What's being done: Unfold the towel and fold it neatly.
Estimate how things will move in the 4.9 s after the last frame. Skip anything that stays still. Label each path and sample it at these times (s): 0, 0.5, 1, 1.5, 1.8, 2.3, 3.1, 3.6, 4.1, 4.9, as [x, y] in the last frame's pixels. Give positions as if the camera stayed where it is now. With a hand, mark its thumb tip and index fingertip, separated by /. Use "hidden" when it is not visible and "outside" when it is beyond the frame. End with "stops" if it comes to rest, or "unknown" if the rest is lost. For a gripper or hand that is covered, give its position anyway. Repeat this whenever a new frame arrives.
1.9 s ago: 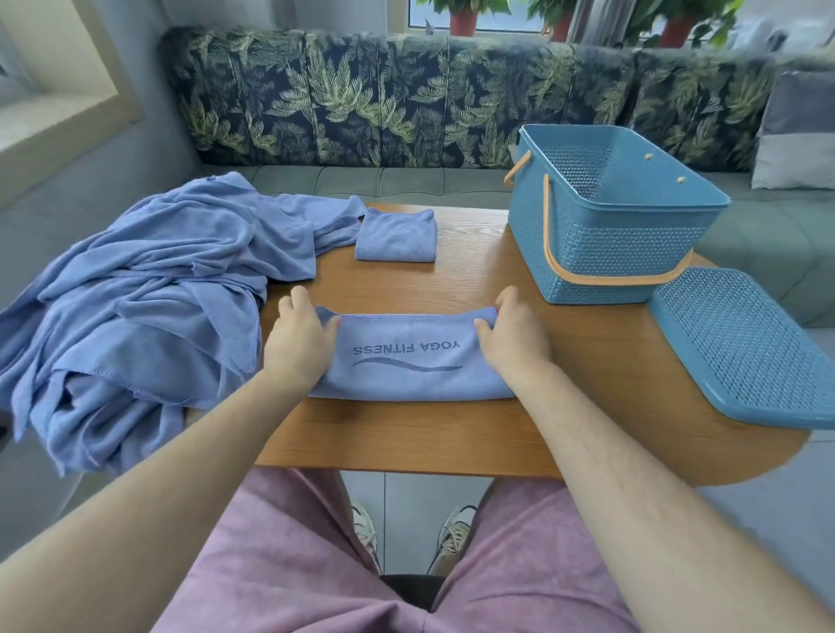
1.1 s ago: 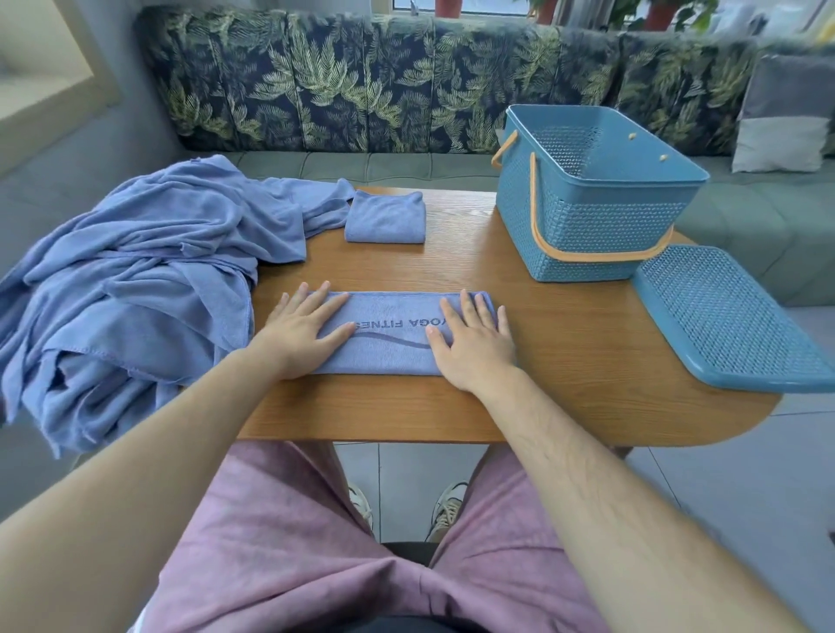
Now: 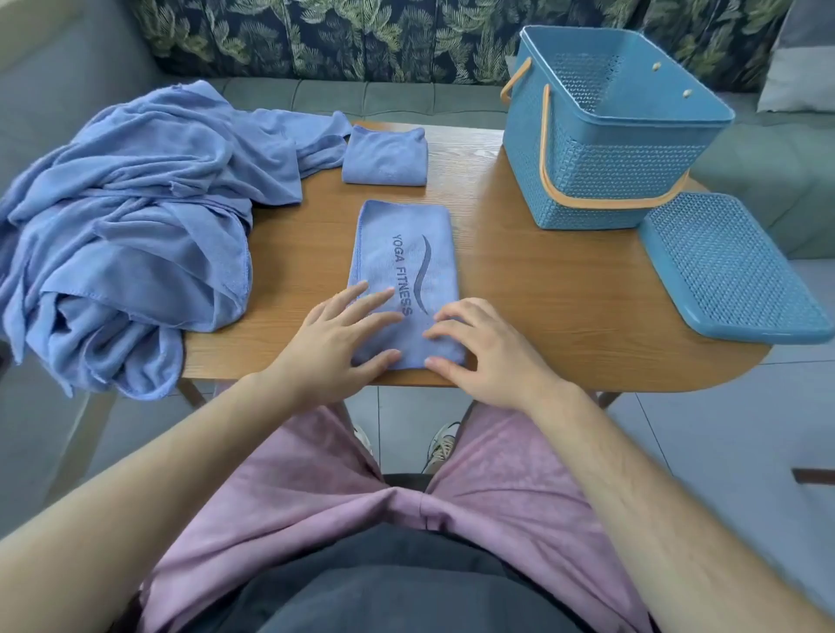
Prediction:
blue towel with YOGA FITNESS print: [406, 285] [405, 320] [403, 270] [404, 277] [407, 276] [471, 245] [466, 175] stops
plain blue towel: hidden hidden hidden hidden hidden hidden hidden hidden [189, 238] [150, 217]
left hand: [396, 355]/[399, 315] [362, 375]/[378, 355] [368, 240]/[381, 235] [406, 280]/[406, 250] [407, 277]/[408, 247] [442, 226]/[454, 216] [386, 200]/[389, 192] [388, 191]/[394, 177] [173, 187]/[180, 159] [110, 146]/[117, 150]
right hand: [428, 359]/[430, 332] [456, 384]/[445, 350] [437, 256]/[436, 242] [410, 273]/[413, 246] [412, 270]/[417, 245] [443, 256]/[452, 240] [440, 178]/[453, 163] [411, 187]/[412, 185] [201, 186]/[192, 165] [178, 160]/[172, 151]

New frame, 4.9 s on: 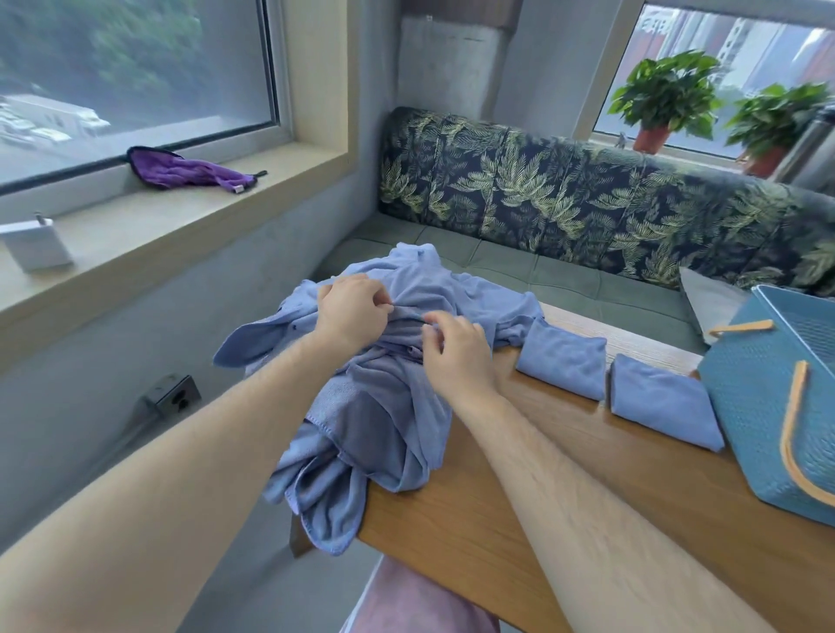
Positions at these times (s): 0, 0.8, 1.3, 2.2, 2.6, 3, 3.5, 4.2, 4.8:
plain blue towel: [389, 365] [589, 381] [625, 486] [677, 483] [620, 539] [621, 547] [648, 530] [728, 454] [769, 500]
left hand: [384, 302]/[386, 306] [599, 342]/[595, 335] [625, 502]/[609, 521] [603, 405]/[610, 401] [572, 527]/[555, 526] [577, 518]/[566, 511] [532, 432]/[526, 435] [606, 243]/[613, 220] [618, 228]/[627, 172]
right hand: [432, 329]/[426, 317] [654, 340]/[640, 328] [675, 491]/[683, 513] [741, 456]/[793, 505] [679, 578]/[679, 596] [700, 563]/[678, 565] [793, 560]/[820, 556] outside outside

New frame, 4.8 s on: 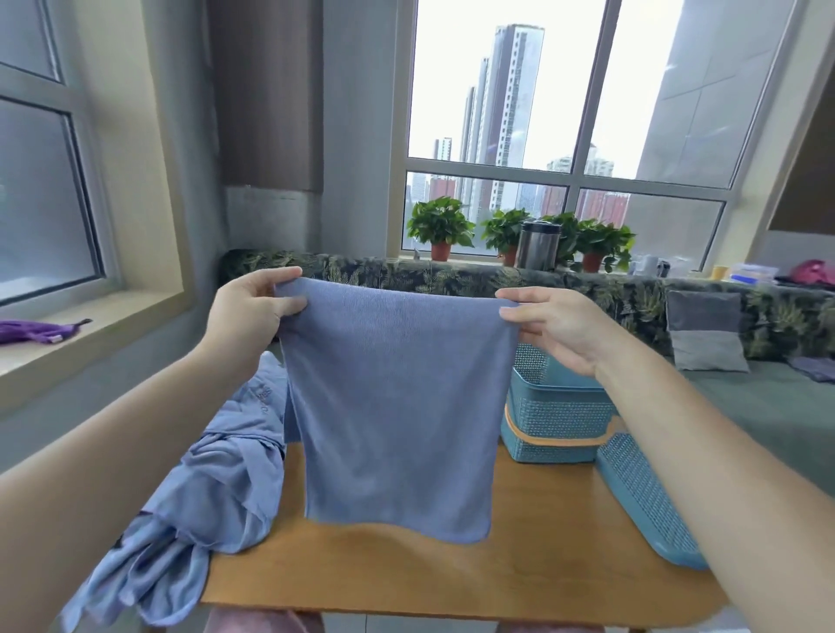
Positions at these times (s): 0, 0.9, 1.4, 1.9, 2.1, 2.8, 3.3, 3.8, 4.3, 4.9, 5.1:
plain blue towel: [398, 405] [409, 349] [405, 444] [405, 473] [404, 471] [403, 529] [403, 562] [404, 546] [415, 533] stops
left hand: [309, 296]/[305, 271] [326, 274]/[328, 279] [334, 476]/[329, 481] [359, 508]/[352, 502] [400, 500]/[391, 468] [406, 514]/[402, 484] [384, 479]/[374, 474] [359, 481]/[352, 479] [356, 463]/[347, 469] stops
right hand: [501, 315]/[496, 301] [499, 294]/[490, 293] [488, 489]/[481, 493] [456, 511]/[460, 509] [414, 497]/[424, 466] [415, 517]/[423, 487] [445, 480]/[447, 476] [456, 473]/[456, 462] [473, 457]/[472, 461] [469, 461]/[469, 461] [469, 464]/[467, 464]

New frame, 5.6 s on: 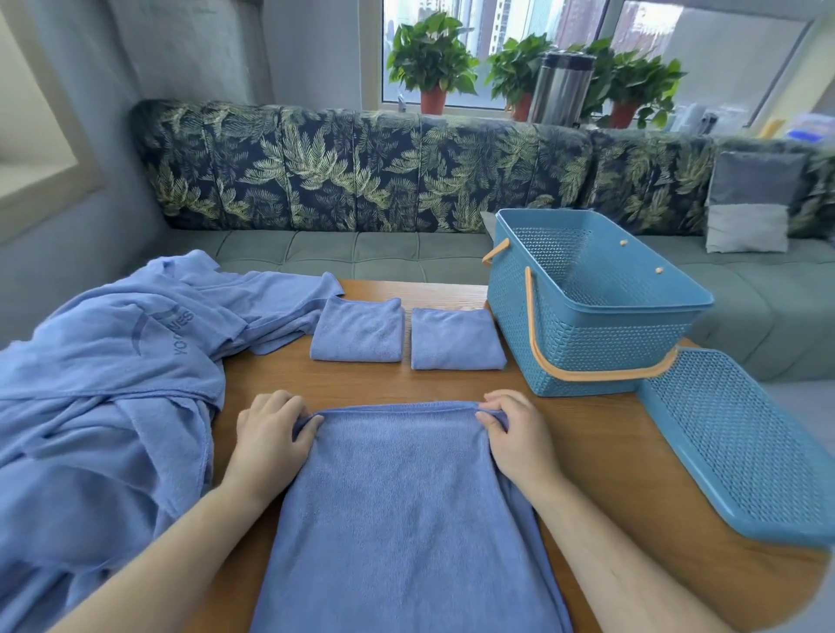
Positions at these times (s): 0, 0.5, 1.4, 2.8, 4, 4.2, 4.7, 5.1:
plain blue towel: [407, 516] [393, 474] [398, 400] [400, 545] [402, 483] [402, 487] [399, 480] [404, 471]
left hand: [317, 418]/[301, 432] [281, 377]/[268, 380] [73, 124]/[39, 146] [264, 514]/[262, 525] [359, 454]/[337, 409] [345, 462]/[329, 444] [317, 420]/[303, 426] [324, 422]/[312, 398]
right hand: [484, 419]/[481, 417] [498, 373]/[510, 377] [726, 150]/[705, 162] [529, 515]/[528, 523] [448, 436]/[459, 401] [455, 455]/[462, 445] [485, 436]/[501, 440] [493, 423]/[505, 400]

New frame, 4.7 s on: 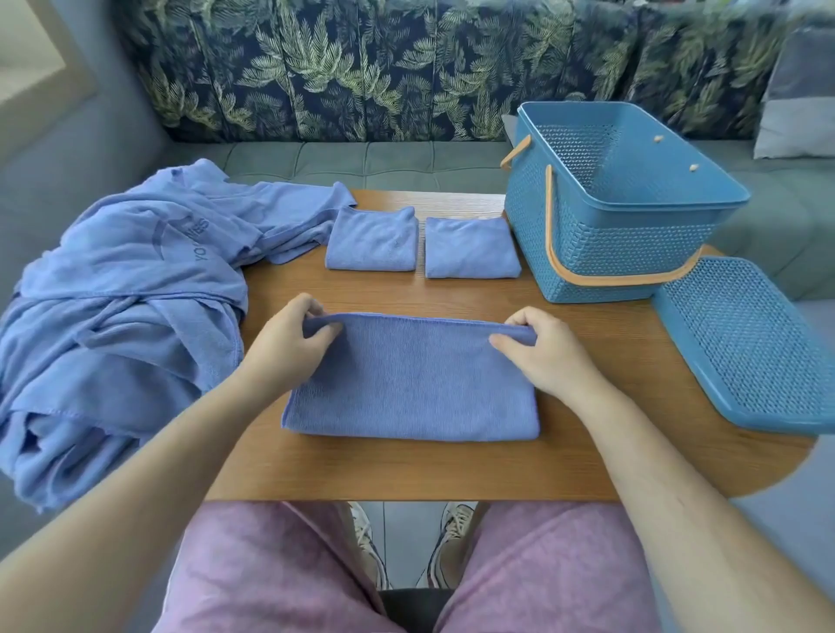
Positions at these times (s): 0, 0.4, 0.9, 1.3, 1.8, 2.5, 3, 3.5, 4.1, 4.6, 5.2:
plain blue towel: [414, 376] [418, 371] [411, 371] [413, 374] [412, 377] [418, 377] [415, 400] [421, 432] [414, 372] [414, 371] [452, 266]
left hand: [336, 324]/[324, 328] [343, 327]/[331, 305] [393, 353]/[386, 318] [371, 348]/[360, 313] [386, 368]/[371, 357] [411, 398]/[402, 371] [368, 512]/[415, 468] [368, 452]/[368, 424] [387, 351]/[390, 339] [395, 381]/[386, 346] [422, 288]/[422, 253]
right hand: [494, 340]/[509, 342] [503, 329]/[516, 309] [423, 356]/[436, 323] [473, 355]/[487, 326] [432, 382]/[423, 362] [442, 394]/[426, 370] [466, 509]/[431, 460] [482, 451]/[495, 429] [439, 357]/[451, 325] [451, 381]/[456, 352] [486, 297]/[486, 253]

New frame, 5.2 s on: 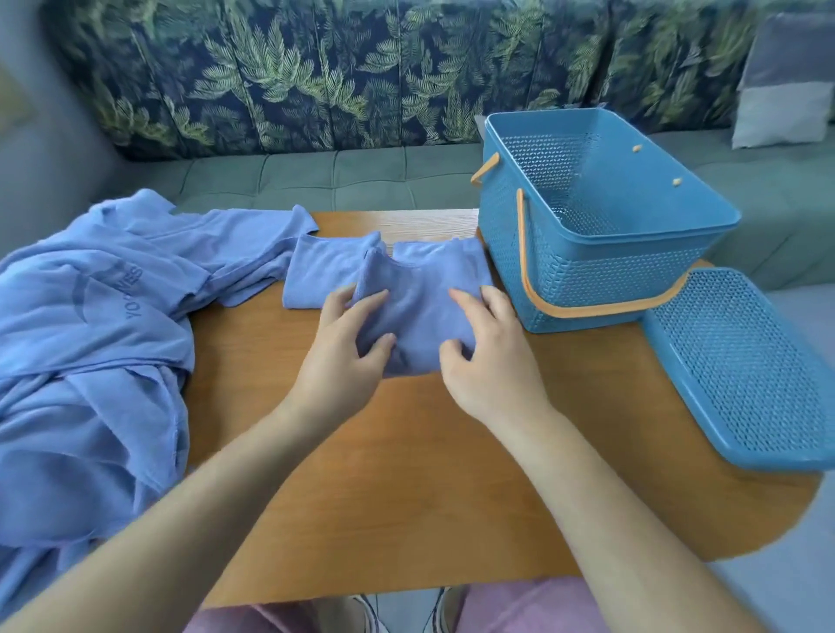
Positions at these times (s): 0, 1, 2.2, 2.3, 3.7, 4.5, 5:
plain blue towel: [420, 311] [432, 269] [463, 257] stops
blue towel with dark logo: [91, 303] [91, 303] [91, 303] [80, 294] [190, 391] [110, 342] [332, 360]
left hand: [387, 338]/[385, 297] [425, 295]/[429, 265] [27, 336]/[50, 346] [11, 333]/[45, 339] outside outside [305, 284]/[310, 321]
right hand: [458, 345]/[457, 294] [443, 287]/[443, 263] [83, 350]/[60, 309] [79, 331]/[48, 324] [81, 322]/[89, 288] outside [309, 272]/[341, 258]

